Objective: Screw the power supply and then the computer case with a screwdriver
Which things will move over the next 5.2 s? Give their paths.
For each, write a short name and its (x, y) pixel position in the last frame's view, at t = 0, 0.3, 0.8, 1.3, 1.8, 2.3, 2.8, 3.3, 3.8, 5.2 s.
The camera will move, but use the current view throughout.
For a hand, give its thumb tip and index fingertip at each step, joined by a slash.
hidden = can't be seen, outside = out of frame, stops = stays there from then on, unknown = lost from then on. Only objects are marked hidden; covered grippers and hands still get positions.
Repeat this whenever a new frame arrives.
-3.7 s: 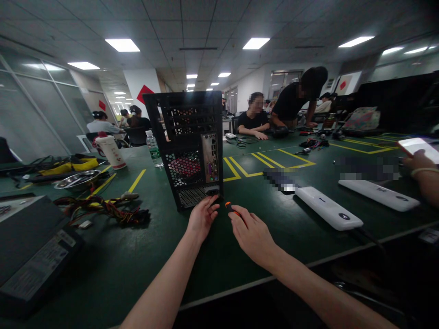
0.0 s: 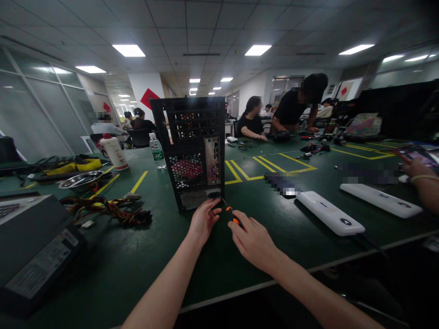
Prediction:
left hand: (213, 203)/(213, 199) (213, 204)/(213, 200) (216, 205)/(213, 200) (217, 205)/(216, 199) (217, 204)/(216, 199) (218, 205)/(215, 199) (217, 205)/(215, 199) (217, 205)/(214, 199) (217, 205)/(214, 199) (192, 198)/(192, 198)
right hand: (236, 231)/(229, 224) (236, 232)/(229, 227) (235, 228)/(230, 221) (235, 227)/(230, 218) (237, 226)/(232, 217) (237, 227)/(232, 217) (238, 226)/(230, 218) (238, 224)/(233, 216) (238, 227)/(231, 220) (237, 222)/(237, 215)

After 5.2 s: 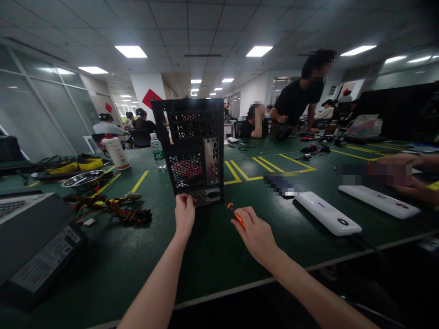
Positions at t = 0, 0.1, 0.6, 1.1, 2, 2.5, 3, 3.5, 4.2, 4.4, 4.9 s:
left hand: (192, 197)/(192, 197) (203, 202)/(204, 201) (214, 207)/(216, 198) (212, 204)/(213, 196) (210, 205)/(211, 199) (209, 203)/(210, 198) (207, 202)/(210, 198) stops
right hand: (235, 221)/(235, 214) (235, 220)/(236, 214) (238, 225)/(231, 218) (236, 226)/(228, 220) (236, 220)/(235, 215) (236, 221)/(234, 216) (235, 225)/(231, 217) stops

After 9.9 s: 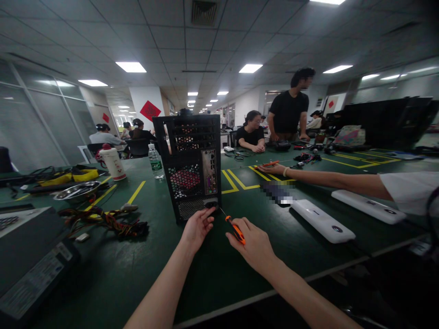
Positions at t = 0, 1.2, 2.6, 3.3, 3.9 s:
right hand: (232, 233)/(232, 225) (232, 232)/(232, 227) (236, 233)/(230, 225) (234, 236)/(228, 230) (236, 236)/(225, 231)

